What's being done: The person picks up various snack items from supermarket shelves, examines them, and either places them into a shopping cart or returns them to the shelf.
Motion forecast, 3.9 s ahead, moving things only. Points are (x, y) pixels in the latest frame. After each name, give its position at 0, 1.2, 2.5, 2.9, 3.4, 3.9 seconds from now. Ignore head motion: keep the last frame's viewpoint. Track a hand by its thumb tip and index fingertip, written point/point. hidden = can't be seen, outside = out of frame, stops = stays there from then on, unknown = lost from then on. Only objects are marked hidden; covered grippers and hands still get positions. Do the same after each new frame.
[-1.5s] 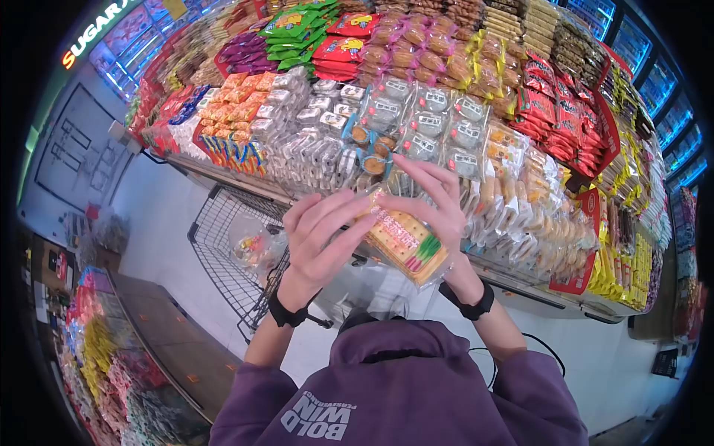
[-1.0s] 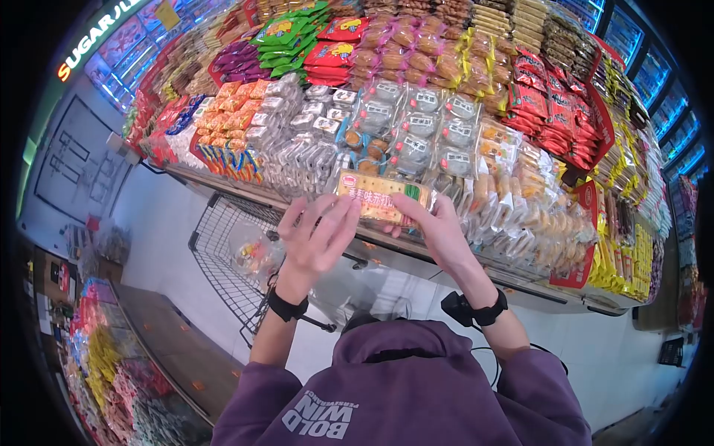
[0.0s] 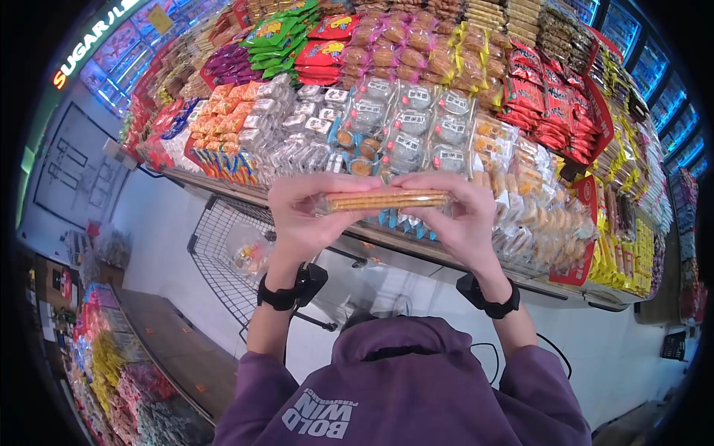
yellow soda cracker packet: (385, 201) (353, 201) (299, 250) (288, 248) (265, 245) (233, 239)
black wire shopping cart: (248, 264) (248, 264) (235, 263) (221, 263) (206, 255) (189, 239)
left hand: (372, 210)/(366, 186) (355, 208)/(347, 196) (298, 297)/(292, 294) (289, 297)/(285, 295) (264, 290)/(263, 287) (235, 280)/(235, 280)
right hand: (406, 204)/(403, 181) (375, 212)/(384, 177) (305, 264)/(303, 241) (295, 261)/(292, 239) (269, 256)/(267, 235) (237, 248)/(231, 232)

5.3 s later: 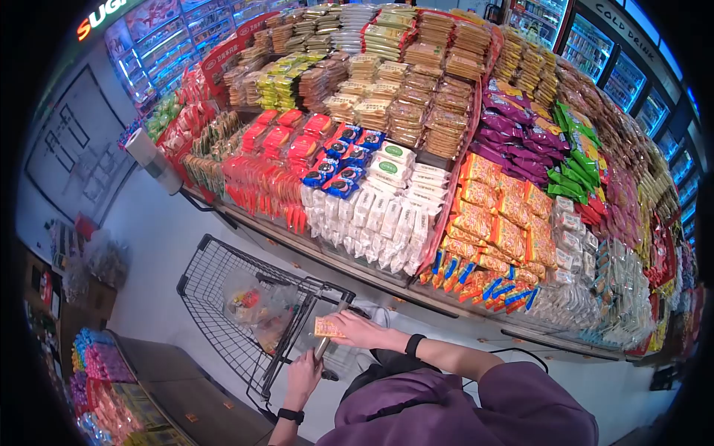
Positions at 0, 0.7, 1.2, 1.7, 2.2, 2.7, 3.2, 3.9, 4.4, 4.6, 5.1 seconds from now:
yellow soda cracker packet: (328, 328) (298, 300) (287, 279) (329, 180) (376, 160) (372, 157) (374, 154) (379, 151) (388, 145) (386, 146) (381, 143)
black wire shopping cart: (257, 318) (240, 277) (237, 257) (235, 241) stops
left hand: (323, 360)/(313, 357) (305, 314)/(303, 307) (305, 303)/(306, 290) (305, 168)/(329, 179) (362, 162)/(365, 152) (354, 159)/(357, 144) (359, 144)/(360, 134) (337, 129)/(359, 133) (361, 146)/(361, 144) (359, 145)/(360, 145) (340, 127)/(355, 121)
right hand: (334, 341)/(326, 319) (301, 308)/(295, 294) (289, 286)/(288, 273) (329, 198)/(332, 164) (381, 167)/(393, 158) (386, 172)/(391, 155) (394, 162)/(429, 135) (394, 170)/(402, 150) (401, 154)/(422, 144) (403, 154)/(421, 145) (394, 160)/(403, 145)

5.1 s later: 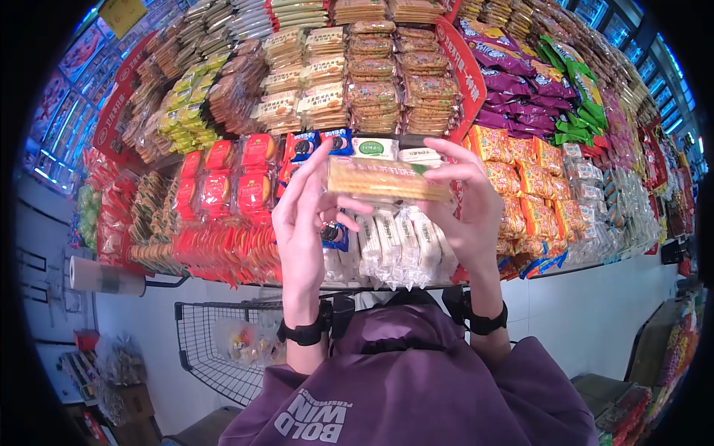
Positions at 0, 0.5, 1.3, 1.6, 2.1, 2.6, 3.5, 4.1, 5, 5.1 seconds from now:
yellow soda cracker packet: (389, 180) (389, 182) (398, 184) (412, 193) (379, 181) (380, 188) (384, 187) (393, 204) (383, 4) outside
left hand: (314, 178)/(326, 148) (347, 191)/(321, 146) (380, 210)/(363, 193) (396, 221)/(386, 198) (332, 185)/(316, 168) (330, 194)/(315, 179) (338, 193)/(319, 171) (362, 207)/(338, 171) (354, 203)/(351, 181) (350, 201)/(351, 181)
right hand: (418, 200)/(428, 174) (431, 195)/(431, 172) (420, 192)/(422, 179) (414, 194)/(413, 184) (419, 200)/(443, 178) (423, 206)/(453, 198) (427, 200)/(456, 191) (410, 234)/(417, 194) (395, 10)/outside (389, 1)/outside

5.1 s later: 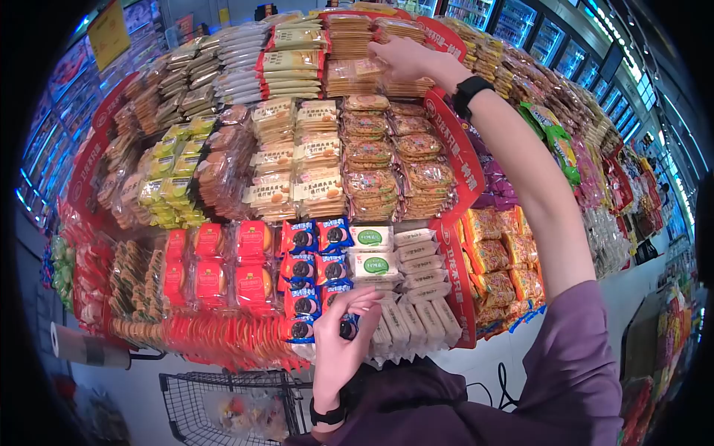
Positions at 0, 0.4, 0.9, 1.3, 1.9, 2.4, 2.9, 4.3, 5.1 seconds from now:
yellow soda cracker packet: (368, 67) (347, 60) (346, 61) (352, 72) stops
black wire shopping cart: (236, 409) (236, 409) (236, 409) (236, 409) (236, 409) (252, 425) (262, 437) (283, 433) (279, 421)
left hand: (372, 308)/(371, 289) (351, 307)/(346, 288) (347, 300)/(347, 285) (326, 335)/(328, 330) (328, 395)/(333, 393) (328, 417)/(330, 419) (332, 420)/(331, 423) outside outside/(253, 440)
right hand: (385, 75)/(375, 54) (358, 65)/(346, 50) (359, 56)/(347, 52) (403, 113)/(394, 109) (396, 418)/(372, 413) (364, 419)/(340, 420) (351, 421)/(335, 419) (385, 407)/(365, 400) (261, 420)/(261, 419)

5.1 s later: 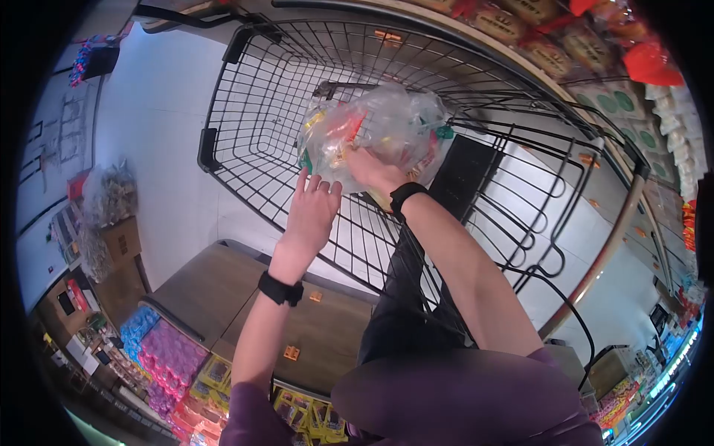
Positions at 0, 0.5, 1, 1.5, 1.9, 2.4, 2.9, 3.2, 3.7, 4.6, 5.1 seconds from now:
black wire shopping cart: (379, 167) (366, 161) (379, 167) (381, 166) (395, 164) stops
white and yellow egg roll packet: hidden hidden (351, 144) (388, 154) (440, 219) (575, 393) hidden hidden hidden hidden hidden
left hand: (318, 207)/(335, 187) (335, 200)/(339, 178) (332, 214)/(338, 194) (352, 278)/(359, 254) (435, 355)/(449, 332) (593, 380)/(618, 360) (620, 369)/(623, 355) (634, 363)/(640, 348) (656, 355)/(664, 336) unknown
right hand: (352, 156)/(349, 155) (344, 150)/(343, 144) (343, 148)/(350, 136) (385, 168)/(383, 144) (465, 228)/(450, 213) (586, 380)/(583, 372) (615, 372)/(616, 371) (632, 370)/(636, 362) (665, 361)/(669, 356) unknown

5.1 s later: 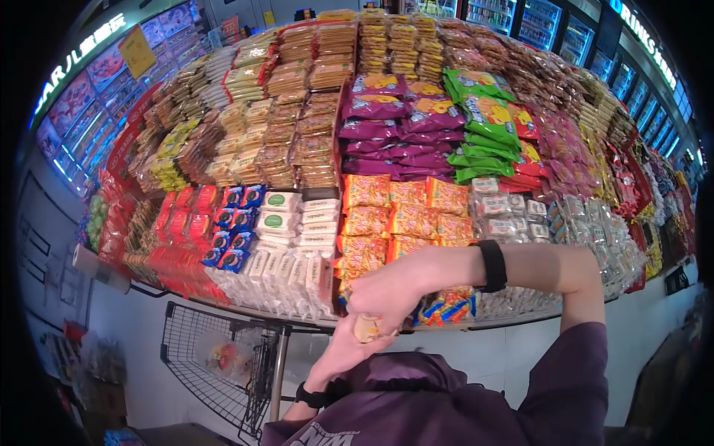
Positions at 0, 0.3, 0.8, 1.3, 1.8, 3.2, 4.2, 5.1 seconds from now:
black wire shopping cart: (226, 366) (226, 366) (226, 366) (226, 366) (226, 366) (229, 368) (266, 382) (316, 385)
white and yellow egg roll packet: (368, 328) (437, 332) (491, 328) (496, 330) (488, 349) (486, 412) (546, 382) (581, 364)
left hand: (392, 338)/(385, 317) (444, 330)/(439, 305) (492, 327)/(488, 301) (495, 345)/(484, 318) (488, 359)/(481, 338) (281, 403)/(268, 402) (340, 422)/(333, 425) (411, 419)/(403, 422)
right hand: (384, 330)/(372, 312) (442, 326)/(430, 304) (494, 304)/(479, 300) (500, 339)/(480, 317) (491, 366)/(485, 338) (493, 417)/(489, 397) (551, 386)/(547, 371) (586, 369)/(582, 356)

